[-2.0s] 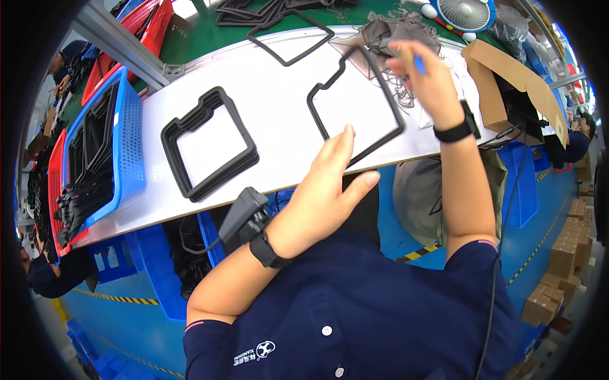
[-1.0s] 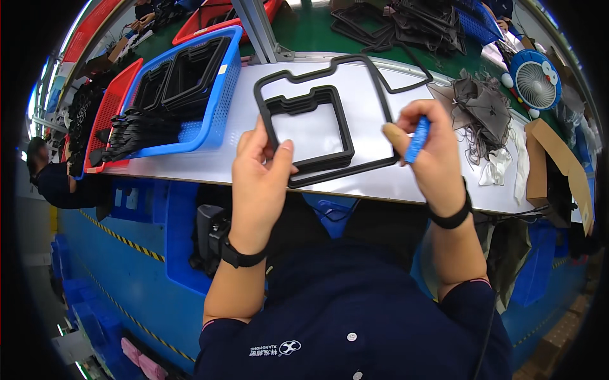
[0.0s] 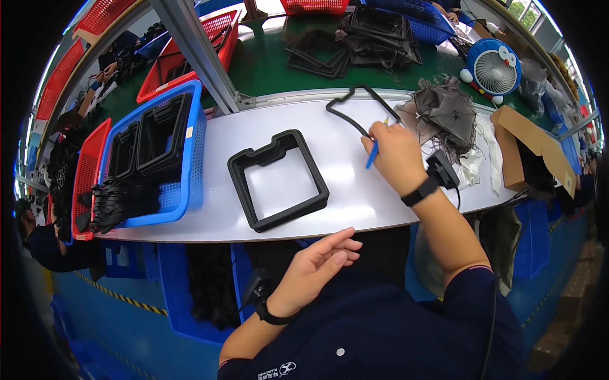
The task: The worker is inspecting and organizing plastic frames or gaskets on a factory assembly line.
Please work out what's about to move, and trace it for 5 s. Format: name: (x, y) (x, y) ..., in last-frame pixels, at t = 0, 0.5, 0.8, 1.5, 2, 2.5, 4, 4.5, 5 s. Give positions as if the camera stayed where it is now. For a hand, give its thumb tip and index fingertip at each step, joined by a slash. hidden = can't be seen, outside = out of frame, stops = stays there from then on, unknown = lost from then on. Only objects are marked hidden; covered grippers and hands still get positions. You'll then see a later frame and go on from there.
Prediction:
black gasket frame: (364, 114) (380, 191) (308, 172) hidden hidden hidden hidden hidden hidden
blue utility knife: (374, 150) (424, 182) (407, 162) (320, 75) (303, 66) hidden (414, 246) (399, 247) (482, 96)
loose bunch of black gaskets: (318, 53) (318, 53) (318, 53) (312, 52) (311, 52) (307, 79) stops
left hand: (340, 253)/(344, 226) (376, 215)/(366, 193) (282, 214)/(267, 178) (266, 243)/(231, 217) (242, 252)/(241, 238) (258, 258)/(258, 248) (362, 209)/(368, 199) (363, 210)/(369, 197) (351, 224)/(354, 213)
right hand: (365, 145)/(374, 143) (409, 181)/(416, 167) (368, 160)/(374, 135) (316, 76)/(321, 59) (308, 62)/(310, 55) (365, 30)/(367, 30) (385, 237)/(388, 216) (380, 238)/(387, 230) (478, 91)/(481, 92)

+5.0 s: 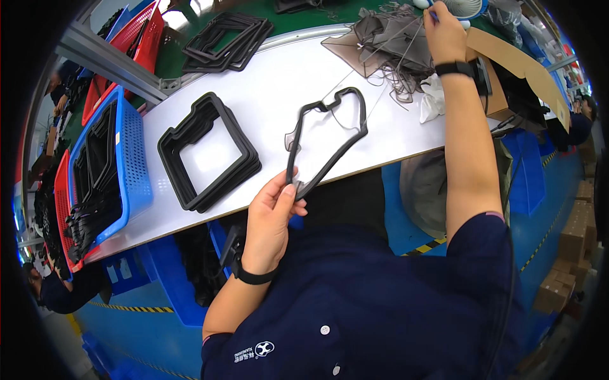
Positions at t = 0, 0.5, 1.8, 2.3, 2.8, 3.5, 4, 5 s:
black gasket frame: (325, 141) (321, 148) (330, 132) (281, 117) (286, 147) (299, 160) (268, 163) hidden
blue utility knife: (434, 15) (453, 14) (438, 31) (317, 137) (442, 11) (376, 114) (352, 146) (211, 62)
gray mesh trim strip: (292, 142) (286, 154) (290, 143) hidden hidden hidden hidden hidden
left hand: (293, 184)/(298, 170) (277, 196)/(271, 175) (363, 164)/(359, 144) (265, 153)/(266, 133) (255, 188)/(255, 171) (272, 186)/(280, 185) (259, 205)/(234, 173) (184, 204)/(153, 186)
right hand: (427, 10)/(432, 11) (450, 14)/(453, 15) (419, 40)/(420, 34) (286, 166)/(282, 143) (433, 9)/(436, 7) (348, 115)/(350, 101) (303, 180)/(283, 115) (205, 68)/(212, 51)

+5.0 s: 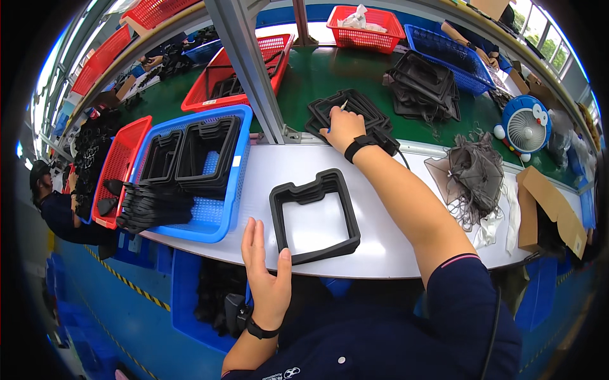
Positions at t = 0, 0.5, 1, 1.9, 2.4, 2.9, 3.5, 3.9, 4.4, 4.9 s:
blue utility knife: (329, 128) (340, 135) (365, 93) (365, 101) (366, 110) (414, 253) (474, 228) (462, 245) (474, 254) (471, 252)
loose bunch of black gaskets: (348, 116) (347, 118) (355, 104) (363, 103) (359, 110) (406, 213) (431, 237) (420, 239) (426, 239) (428, 236)
left hand: (284, 252)/(260, 223) (274, 248)/(268, 228) (273, 249)/(269, 233) (270, 253)/(269, 238) (281, 258)/(282, 238) (420, 231)/(412, 221) (417, 255)/(421, 225) (402, 252)/(390, 214) (399, 243)/(393, 219) (406, 245)/(403, 227)
right hand: (323, 131)/(334, 119) (333, 149)/(333, 129) (353, 102)/(353, 89) (362, 109)/(358, 96) (362, 123)/(361, 106) (397, 265)/(405, 234) (445, 235)/(462, 210) (433, 247)/(462, 213) (459, 248)/(474, 230) (448, 242)/(465, 237)

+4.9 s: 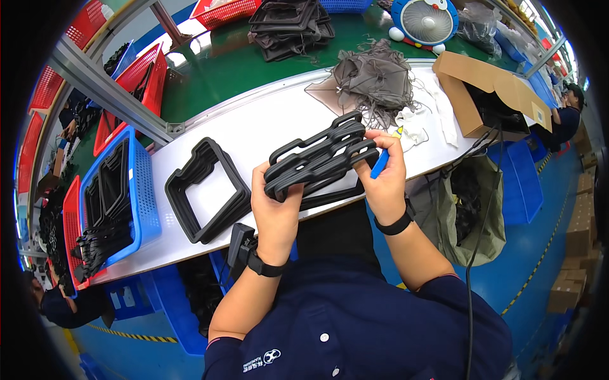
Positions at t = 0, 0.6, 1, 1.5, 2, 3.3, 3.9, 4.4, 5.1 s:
blue utility knife: (384, 157) (378, 151) (382, 145) (390, 149) (387, 120) (371, 116) (374, 142) (376, 136) (222, 132)
loose bunch of black gaskets: (321, 160) (319, 159) (321, 158) (327, 161) (324, 156) (322, 162) (319, 159) (318, 156) (204, 179)
left hand: (299, 178)/(285, 162) (296, 180)/(286, 169) (308, 188)/(287, 168) (266, 179)/(289, 166) (266, 173)/(286, 166) (290, 190)/(287, 155) (295, 179)/(276, 155) (290, 172)/(278, 156) (159, 186)/(176, 182)
right hand: (350, 156)/(368, 143) (346, 148)/(363, 117) (354, 146)/(361, 122) (364, 142)/(374, 126) (363, 112)/(365, 100) (342, 119)/(352, 110) (343, 148)/(353, 116) (346, 146)/(356, 117) (204, 157)/(222, 119)

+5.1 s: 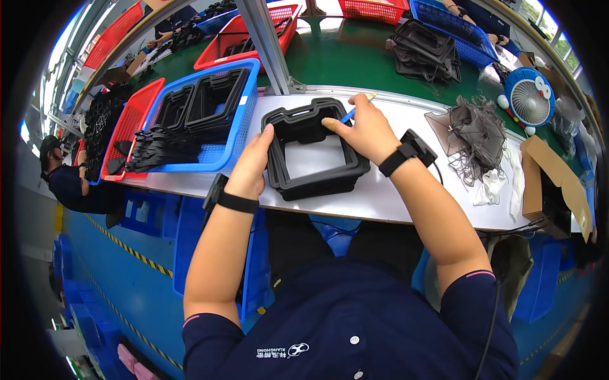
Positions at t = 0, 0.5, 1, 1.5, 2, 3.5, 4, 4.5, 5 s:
blue utility knife: (353, 112) (364, 136) (433, 160) stops
neat stack of black gaskets: (316, 157) (316, 147) (321, 141) (321, 146) (321, 138) (320, 147) (323, 143) (331, 144) (332, 142)
left hand: (269, 125)/(280, 132) (267, 138)/(284, 133) (344, 127)/(337, 131) (352, 117)/(349, 127) (255, 110)/(316, 106) (306, 138)/(315, 136) (311, 139)/(314, 142) (292, 128)/(325, 134) (339, 193)/(342, 175)
right hand: (327, 125)/(355, 102) (351, 134)/(357, 129) (424, 168)/(434, 138) (343, 155)/(335, 148) (342, 184)/(344, 99) (339, 149)/(326, 140) (345, 148)/(327, 138) (348, 142)/(334, 136) (345, 137)/(332, 141)

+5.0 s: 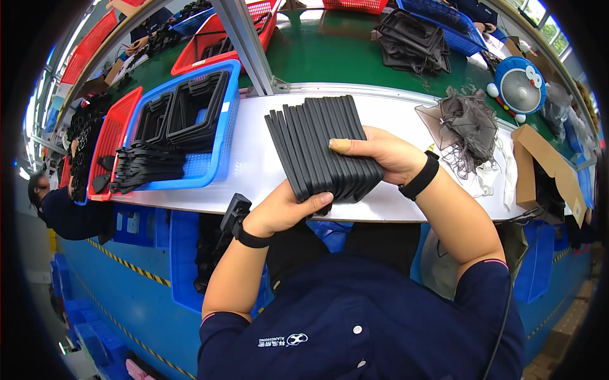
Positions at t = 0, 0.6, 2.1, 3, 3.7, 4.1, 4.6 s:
neat stack of black gaskets: (324, 150) (310, 162) (325, 148) (304, 142) (316, 158) (313, 157) hidden
left hand: (332, 199)/(334, 179) (285, 189)/(340, 138) (257, 97)/(337, 97) (304, 175)/(326, 129) (242, 108)/(329, 101) (240, 111)/(323, 101) unknown
right hand: (335, 142)/(320, 145) (304, 88)/(317, 132) (344, 186)/(359, 119) (341, 106)/(323, 84) (381, 200)/(376, 167) (367, 166)/(357, 131) (361, 250)/(351, 231)

